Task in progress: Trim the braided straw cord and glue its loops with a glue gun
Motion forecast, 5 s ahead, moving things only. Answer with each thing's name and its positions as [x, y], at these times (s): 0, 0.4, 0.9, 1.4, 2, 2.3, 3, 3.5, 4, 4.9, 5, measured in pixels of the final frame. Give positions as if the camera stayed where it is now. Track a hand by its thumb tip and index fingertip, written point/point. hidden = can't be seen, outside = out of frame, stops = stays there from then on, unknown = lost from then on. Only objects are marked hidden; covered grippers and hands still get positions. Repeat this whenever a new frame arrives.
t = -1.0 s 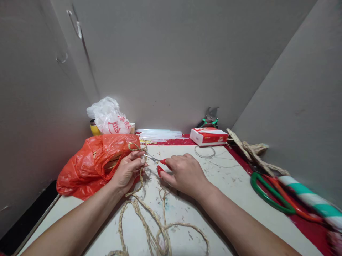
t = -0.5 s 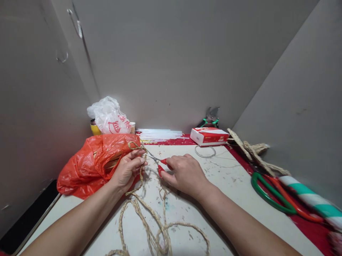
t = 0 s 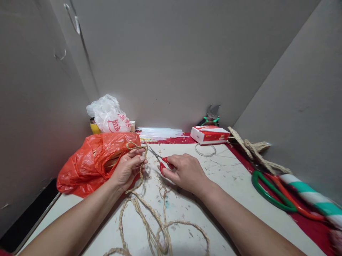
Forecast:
small red-handled scissors: [159, 159] [156, 162] [159, 161] [158, 161] [158, 156] [156, 159] [169, 147] [168, 150] [166, 151] [156, 162] [157, 160]
long braided straw cord: [145, 207] [146, 206] [146, 206] [146, 206] [148, 210] [150, 212] [151, 205] [146, 208] [140, 202] stops
left hand: [145, 158]/[143, 150] [145, 157]/[144, 150] [146, 161]/[145, 151] [148, 162]/[147, 152] [156, 175]/[158, 167] [156, 178]/[162, 174] [159, 173]/[158, 165] [161, 173]/[158, 169] [151, 162]/[149, 158] [147, 158]/[145, 154] [146, 158]/[144, 153]
right hand: [164, 167]/[171, 171] [161, 171]/[167, 169] [162, 167]/[168, 173] [162, 167]/[169, 170] [162, 162]/[159, 159] [161, 165]/[159, 167] [163, 153]/[164, 161] [162, 157]/[164, 163] [161, 160]/[167, 167] [160, 167]/[167, 171] [161, 165]/[167, 171]

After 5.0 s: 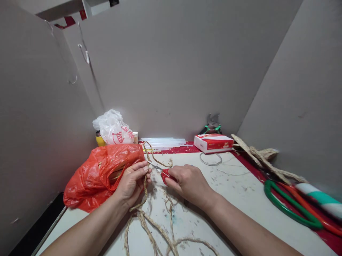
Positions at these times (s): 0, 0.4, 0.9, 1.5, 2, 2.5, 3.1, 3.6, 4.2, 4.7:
small red-handled scissors: [161, 171] [159, 167] [156, 168] [168, 155] [167, 152] [171, 152] [177, 159] [156, 182] stops
long braided straw cord: [146, 218] [150, 220] [154, 227] [147, 229] [152, 233] [161, 242] [161, 244] [145, 231] [145, 228] [146, 227]
left hand: [150, 169]/[148, 164] [150, 171]/[150, 164] [148, 163]/[148, 154] [149, 182]/[148, 172] [149, 192]/[147, 186] [157, 198]/[157, 199] [155, 203]/[154, 201] [138, 182]/[140, 178] [140, 184]/[142, 180] [140, 183]/[141, 180]
right hand: [166, 177]/[173, 182] [162, 176]/[167, 179] [158, 176]/[162, 171] [164, 159]/[164, 166] [164, 161]/[161, 161] [174, 162]/[172, 154] [172, 162]/[172, 160] [164, 192]/[166, 191] [161, 192]/[166, 189] [161, 191]/[167, 191]

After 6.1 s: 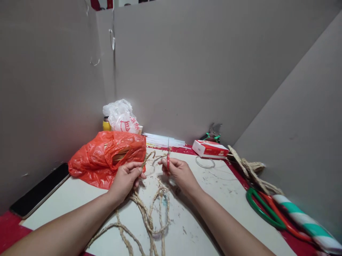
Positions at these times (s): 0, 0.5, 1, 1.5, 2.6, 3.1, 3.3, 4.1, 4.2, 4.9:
small red-handled scissors: [168, 158] [176, 152] [177, 154] [180, 147] [164, 158] [169, 156] [171, 155] [171, 153] [170, 153] [167, 155]
long braided straw cord: [142, 205] [148, 213] [151, 210] [151, 213] [148, 207] [150, 215] [150, 214] [148, 211] [149, 211] [145, 208]
left hand: [144, 168]/[144, 166] [152, 182]/[156, 182] [156, 190]/[156, 191] [157, 185]/[155, 185] [148, 170]/[149, 168] [159, 186]/[159, 183] [159, 186]/[158, 184] [159, 185]/[156, 185] [159, 186]/[157, 184] [152, 177]/[153, 173]
right hand: [162, 159]/[162, 168] [169, 155]/[170, 160] [169, 156]/[171, 159] [172, 152]/[176, 161] [157, 162]/[161, 173] [162, 158]/[164, 164] [163, 157]/[166, 166] [165, 157]/[170, 169] [163, 158]/[169, 169] [163, 162]/[168, 171]

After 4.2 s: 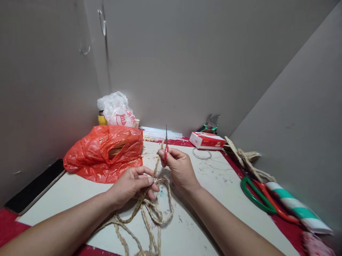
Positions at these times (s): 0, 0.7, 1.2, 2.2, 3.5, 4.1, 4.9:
small red-handled scissors: [166, 146] [163, 148] [152, 165] [163, 149] [159, 153] [165, 146] [169, 141]
long braided straw cord: [145, 203] [141, 200] [139, 199] [141, 199] [141, 208] [143, 208] [147, 213]
left hand: [155, 178]/[153, 177] [148, 170]/[149, 166] [142, 164]/[141, 159] [148, 171]/[148, 165] [152, 172]/[156, 173] [157, 183]/[158, 182] [156, 181]/[155, 187]
right hand: [159, 151]/[165, 162] [159, 155]/[164, 163] [157, 171]/[161, 168] [158, 154]/[162, 163] [152, 161]/[154, 168] [157, 153]/[153, 151] [163, 146]/[163, 151]

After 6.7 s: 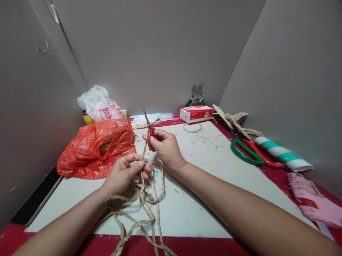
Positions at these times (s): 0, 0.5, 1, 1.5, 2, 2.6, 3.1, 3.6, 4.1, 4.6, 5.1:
small red-handled scissors: [149, 129] [160, 122] [172, 113] [160, 116] [161, 116] [169, 113] [169, 115] [164, 118] [160, 120] [157, 126] [143, 150]
long braided straw cord: [143, 195] [143, 195] [143, 189] [146, 198] [144, 192] [143, 191] [144, 191] [139, 189] [141, 189] [135, 187] [130, 179]
left hand: [145, 163]/[144, 164] [150, 175]/[152, 165] [134, 151]/[136, 149] [155, 171]/[149, 167] [149, 165]/[145, 168] [143, 165]/[145, 161] [145, 168]/[151, 163] [139, 157]/[145, 159] [144, 162]/[147, 163] [133, 150]/[135, 153] [129, 142]/[132, 144]
right hand: [144, 136]/[149, 142] [154, 126]/[158, 133] [164, 118]/[167, 125] [153, 122]/[154, 129] [151, 121]/[154, 129] [162, 116]/[164, 122] [162, 120]/[165, 124] [157, 121]/[160, 127] [154, 124]/[156, 129] [150, 131]/[154, 137] [149, 156]/[154, 155]

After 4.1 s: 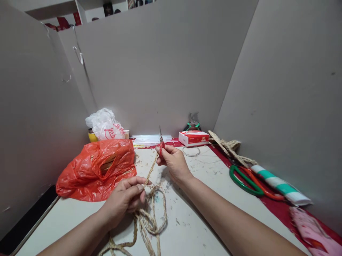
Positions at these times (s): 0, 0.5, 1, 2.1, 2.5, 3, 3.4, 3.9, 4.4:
small red-handled scissors: [161, 144] [158, 149] [144, 171] [144, 173] [149, 162] [156, 151] [151, 155] [148, 167] [146, 171]
long braided straw cord: [142, 215] [135, 213] [130, 203] [132, 208] [132, 207] [139, 208] [138, 209] [131, 209] [130, 209]
left hand: [145, 185]/[148, 186] [135, 172]/[136, 175] [132, 162]/[134, 165] [133, 167]/[135, 166] [134, 169]/[137, 166] [146, 184]/[147, 183] [145, 179]/[147, 179] [137, 171]/[139, 164] [134, 167]/[136, 162]
right hand: [156, 147]/[158, 152] [152, 154]/[155, 160] [150, 178]/[155, 178] [150, 180]/[155, 179] [150, 169]/[155, 176] [149, 157]/[153, 163] [145, 161]/[148, 168] [150, 173]/[155, 175] [150, 176]/[155, 176]

